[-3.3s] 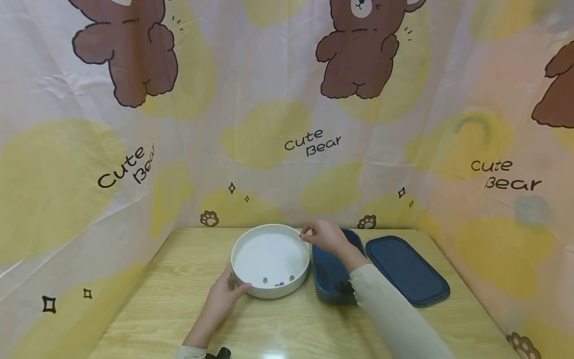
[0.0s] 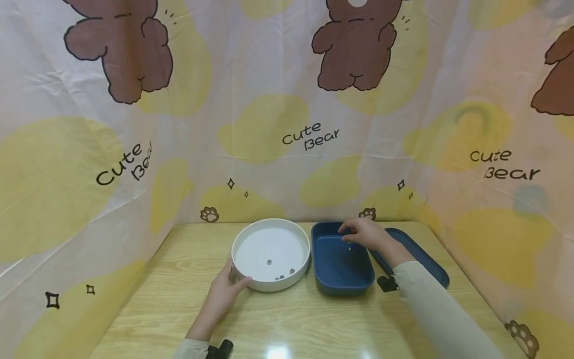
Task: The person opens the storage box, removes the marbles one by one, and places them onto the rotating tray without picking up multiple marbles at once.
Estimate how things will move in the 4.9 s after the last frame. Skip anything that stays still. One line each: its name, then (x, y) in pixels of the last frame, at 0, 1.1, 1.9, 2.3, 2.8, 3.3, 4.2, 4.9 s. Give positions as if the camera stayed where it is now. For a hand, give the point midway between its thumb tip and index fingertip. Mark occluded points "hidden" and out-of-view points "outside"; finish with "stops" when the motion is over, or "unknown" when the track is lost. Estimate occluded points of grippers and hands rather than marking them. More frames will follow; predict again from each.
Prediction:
amber glass marble: hidden hidden (351, 253) (354, 255) (353, 250) (350, 243) (337, 233) (307, 231)
right hand: (336, 237) (347, 250) (349, 253) (351, 256) (349, 248) (348, 243) (333, 232) (305, 230)

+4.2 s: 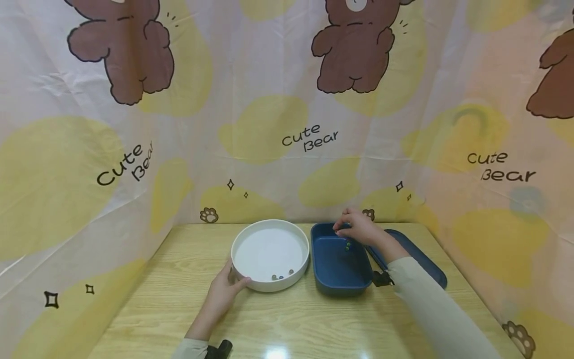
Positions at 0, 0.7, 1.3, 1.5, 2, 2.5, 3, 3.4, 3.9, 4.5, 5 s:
amber glass marble: (335, 231) (306, 229) (282, 230) (277, 232) (271, 270) stops
right hand: (332, 233) (304, 230) (284, 232) (280, 235) (285, 232) (313, 228) (338, 233) (345, 238) (345, 243) stops

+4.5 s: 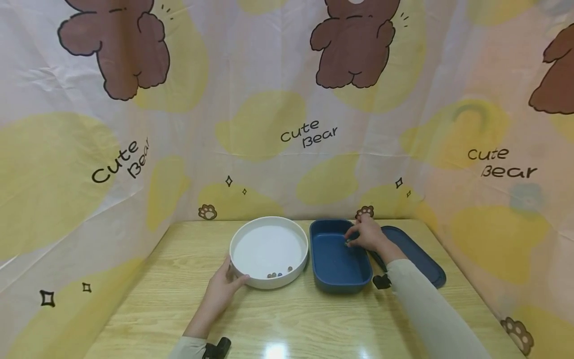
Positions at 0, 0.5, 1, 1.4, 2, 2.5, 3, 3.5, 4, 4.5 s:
yellow-green glass marble: (348, 243) (348, 245) (348, 247) (348, 248) (347, 241) (349, 236) (343, 232) (327, 230) (305, 230) (286, 236)
right hand: (344, 243) (344, 244) (346, 249) (346, 249) (345, 241) (347, 235) (340, 232) (324, 231) (302, 230) (285, 237)

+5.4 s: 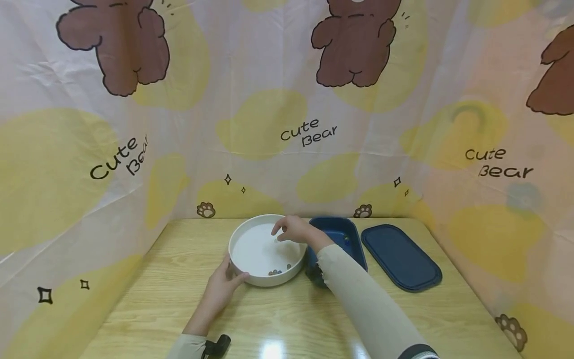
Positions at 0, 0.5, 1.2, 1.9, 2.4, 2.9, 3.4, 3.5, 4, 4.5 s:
yellow-green glass marble: (275, 238) (278, 264) stops
right hand: (272, 238) (285, 233) (318, 228) (342, 236) (343, 241) (341, 244) (343, 245) (344, 246) (342, 247) (342, 237)

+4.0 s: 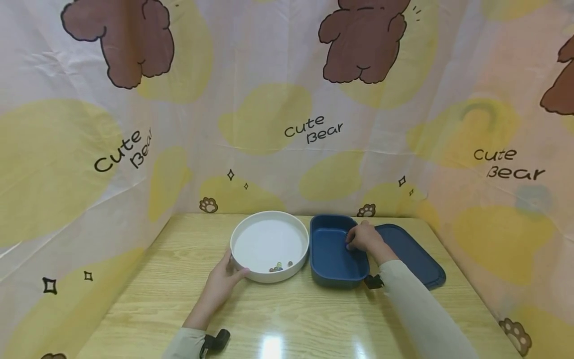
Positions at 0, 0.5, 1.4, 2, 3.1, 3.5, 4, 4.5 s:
blue glass marble: (348, 245) (348, 235) (333, 227) (305, 226) (285, 258) stops
right hand: (345, 246) (345, 236) (328, 227) (299, 228) (281, 232) (297, 230) (319, 231) (341, 234)

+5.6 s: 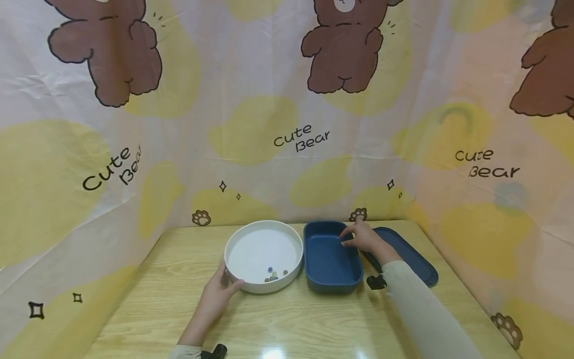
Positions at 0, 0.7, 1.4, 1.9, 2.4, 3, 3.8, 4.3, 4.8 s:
yellowish glass marble: (342, 242) (342, 242) (341, 243) (342, 246) (341, 246) (344, 240) (344, 232) (332, 230) (318, 231)
right hand: (338, 242) (339, 243) (336, 245) (339, 248) (338, 248) (341, 242) (341, 231) (329, 231) (315, 232)

